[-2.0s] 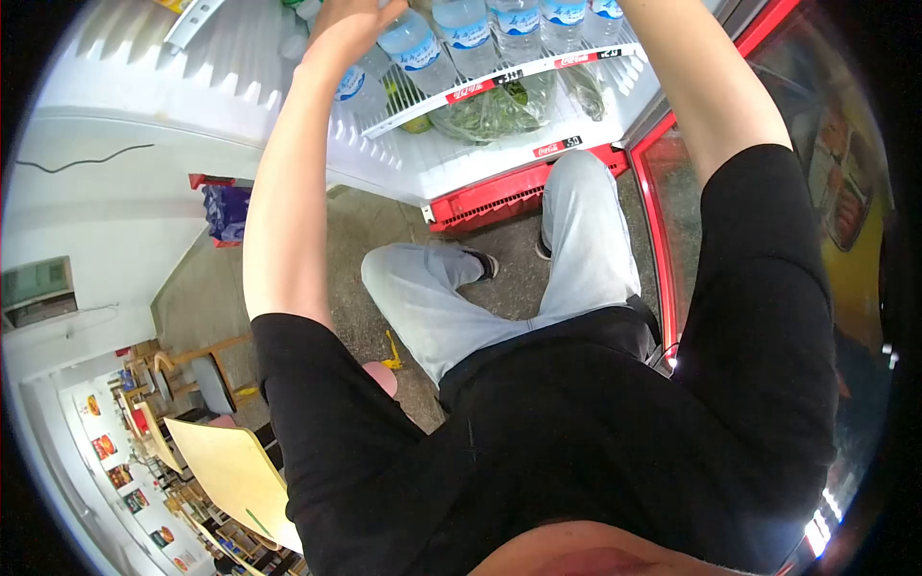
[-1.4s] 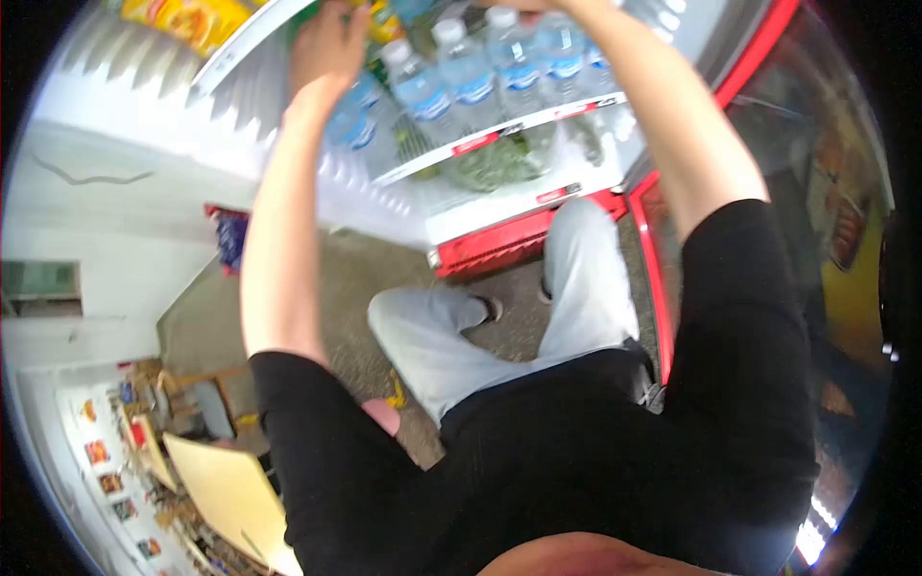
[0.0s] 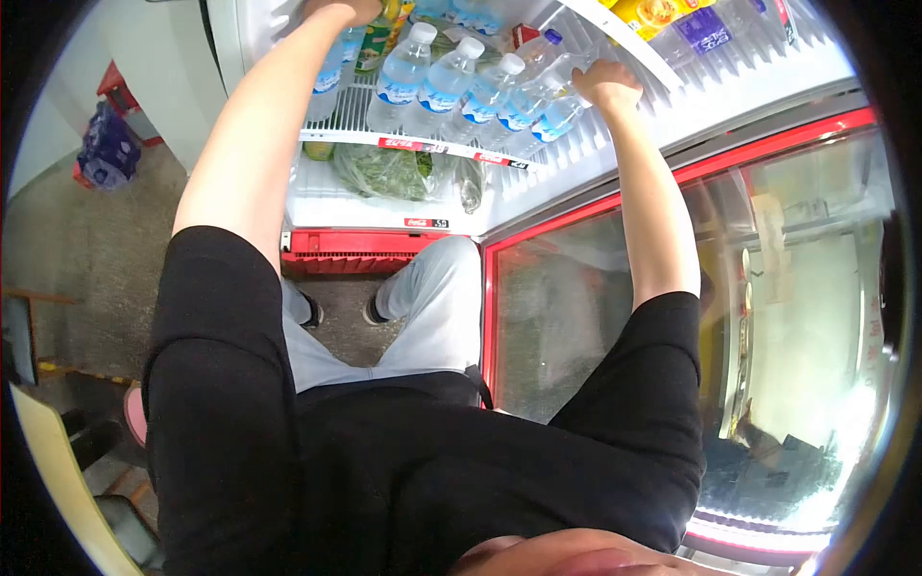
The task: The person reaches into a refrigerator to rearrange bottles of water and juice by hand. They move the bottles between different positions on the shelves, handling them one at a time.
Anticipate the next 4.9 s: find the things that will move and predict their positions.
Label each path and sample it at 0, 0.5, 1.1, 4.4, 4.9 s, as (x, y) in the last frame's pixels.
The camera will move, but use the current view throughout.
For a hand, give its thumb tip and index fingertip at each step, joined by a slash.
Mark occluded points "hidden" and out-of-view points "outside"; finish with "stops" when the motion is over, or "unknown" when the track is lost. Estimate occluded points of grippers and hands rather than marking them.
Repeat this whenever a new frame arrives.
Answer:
right hand: (581, 73)/(598, 69) (573, 88)/(583, 88) (582, 84)/(597, 85) unknown

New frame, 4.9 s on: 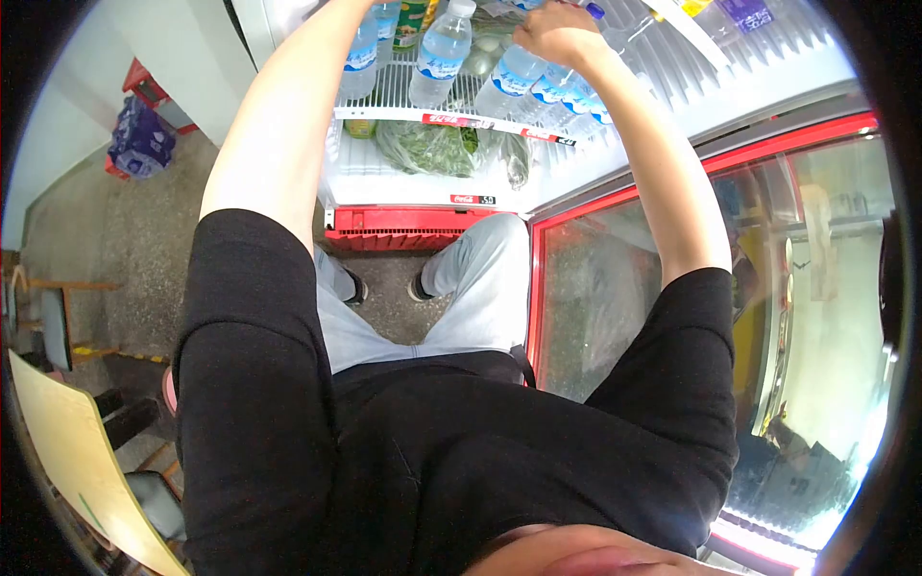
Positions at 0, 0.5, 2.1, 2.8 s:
clear water bottle with blue label: (442, 55) hidden (477, 60) (480, 62)

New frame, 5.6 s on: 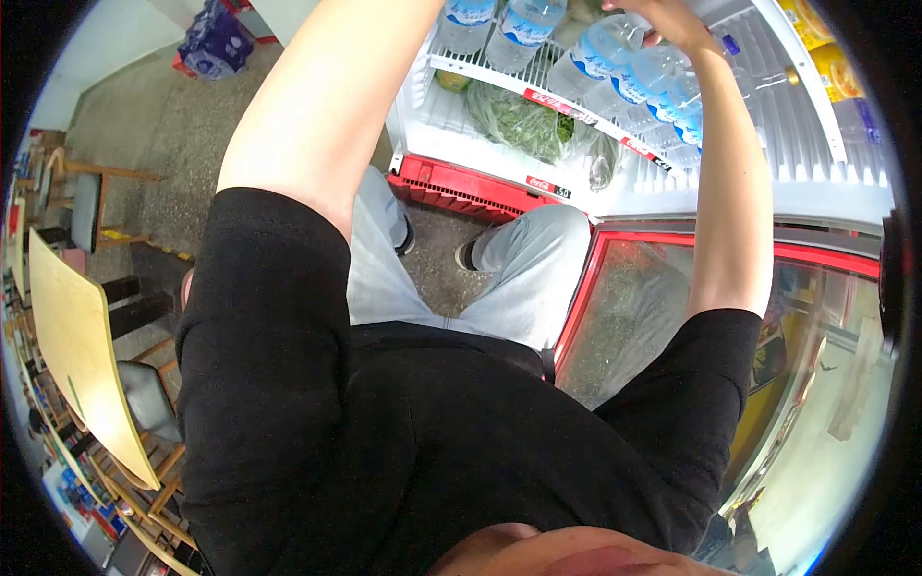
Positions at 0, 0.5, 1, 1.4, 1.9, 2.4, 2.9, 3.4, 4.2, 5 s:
clear water bottle with blue label: hidden hidden (530, 24) (536, 18) (536, 18) (536, 18) (533, 17) (529, 12) outside outside

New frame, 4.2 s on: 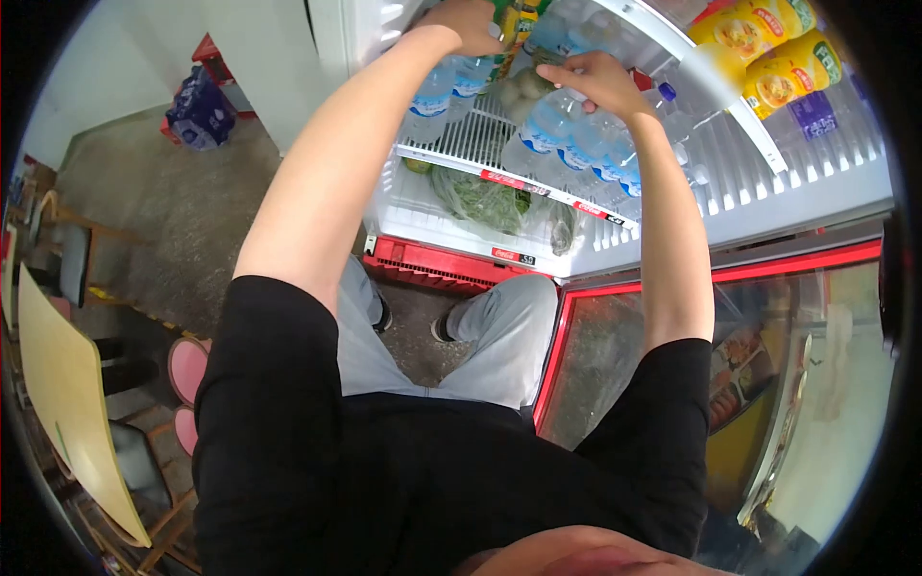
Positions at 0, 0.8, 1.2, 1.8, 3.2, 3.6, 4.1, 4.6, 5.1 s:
left hand: (501, 49)/(481, 35) (493, 46)/(474, 23) (493, 44)/(479, 24) (494, 41)/(475, 25) (495, 46)/(474, 28) (508, 50)/(485, 33) (516, 53)/(490, 32) (513, 54)/(481, 30) (523, 45)/(503, 18)

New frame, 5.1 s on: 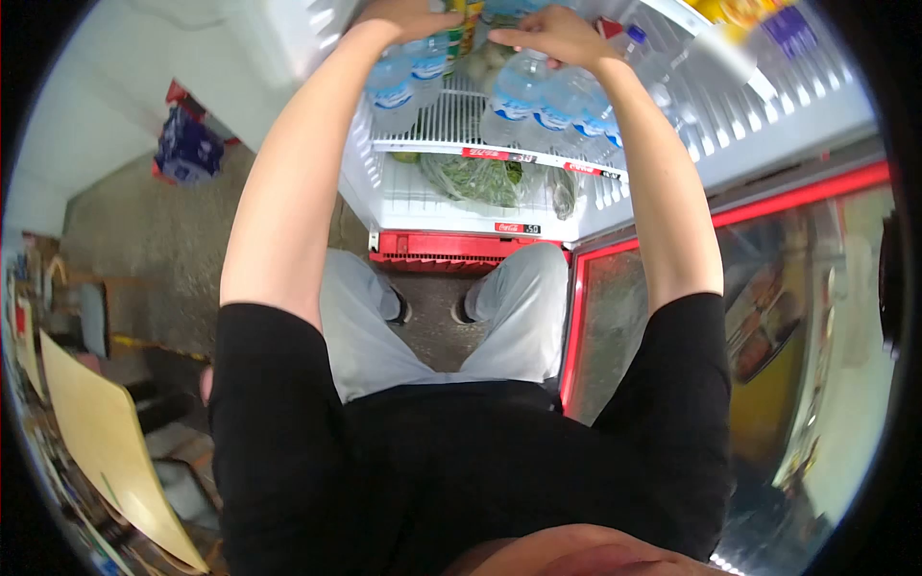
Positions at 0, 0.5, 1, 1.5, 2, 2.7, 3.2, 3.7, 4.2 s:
left hand: (469, 17)/outside outside (445, 8)/outside (420, 30)/(419, 19) outside (448, 29)/(429, 0) (451, 20)/(425, 8) (473, 8)/outside (484, 22)/(455, 9)
right hand: (492, 39)/(529, 54) (503, 44)/(536, 57) (502, 41)/(533, 53) (502, 45)/(519, 49) (502, 43)/(521, 49) (497, 48)/(536, 57) (504, 53)/(518, 40) stops

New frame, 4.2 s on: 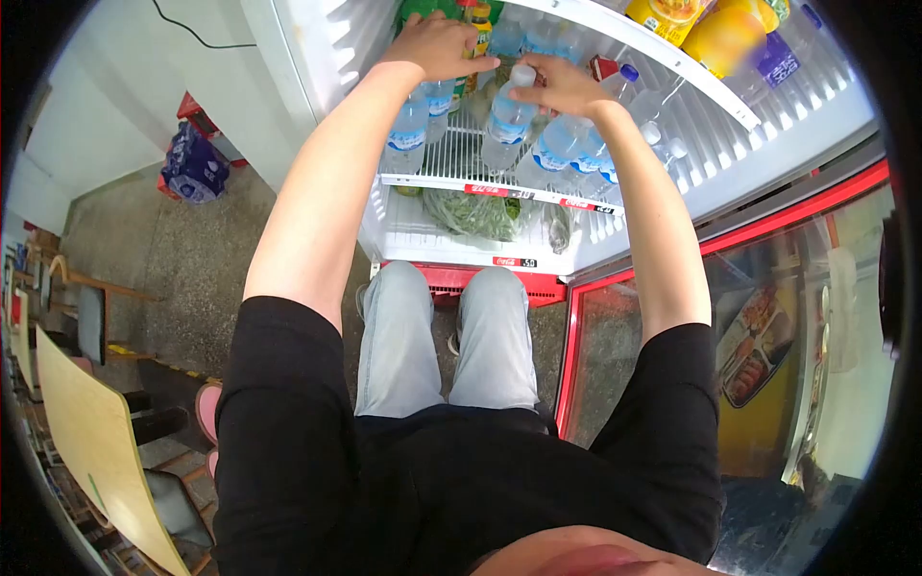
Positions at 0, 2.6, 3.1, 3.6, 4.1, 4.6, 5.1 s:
clear water bottle with blue label: (509, 121) (483, 109) (484, 111) (485, 110) (485, 107) (496, 109) (486, 106)
left hand: (489, 65)/(462, 51) (494, 75)/(493, 53) (505, 77)/(500, 46) (487, 71)/(476, 51) (474, 45)/(460, 34) (465, 55)/(442, 53) (463, 58)/(446, 50)
right hand: (510, 92)/(517, 78) (518, 88)/(515, 86) (515, 87)/(518, 89) (511, 84)/(515, 83) (512, 98)/(497, 53) (502, 85)/(505, 60) (507, 74)/(512, 50)

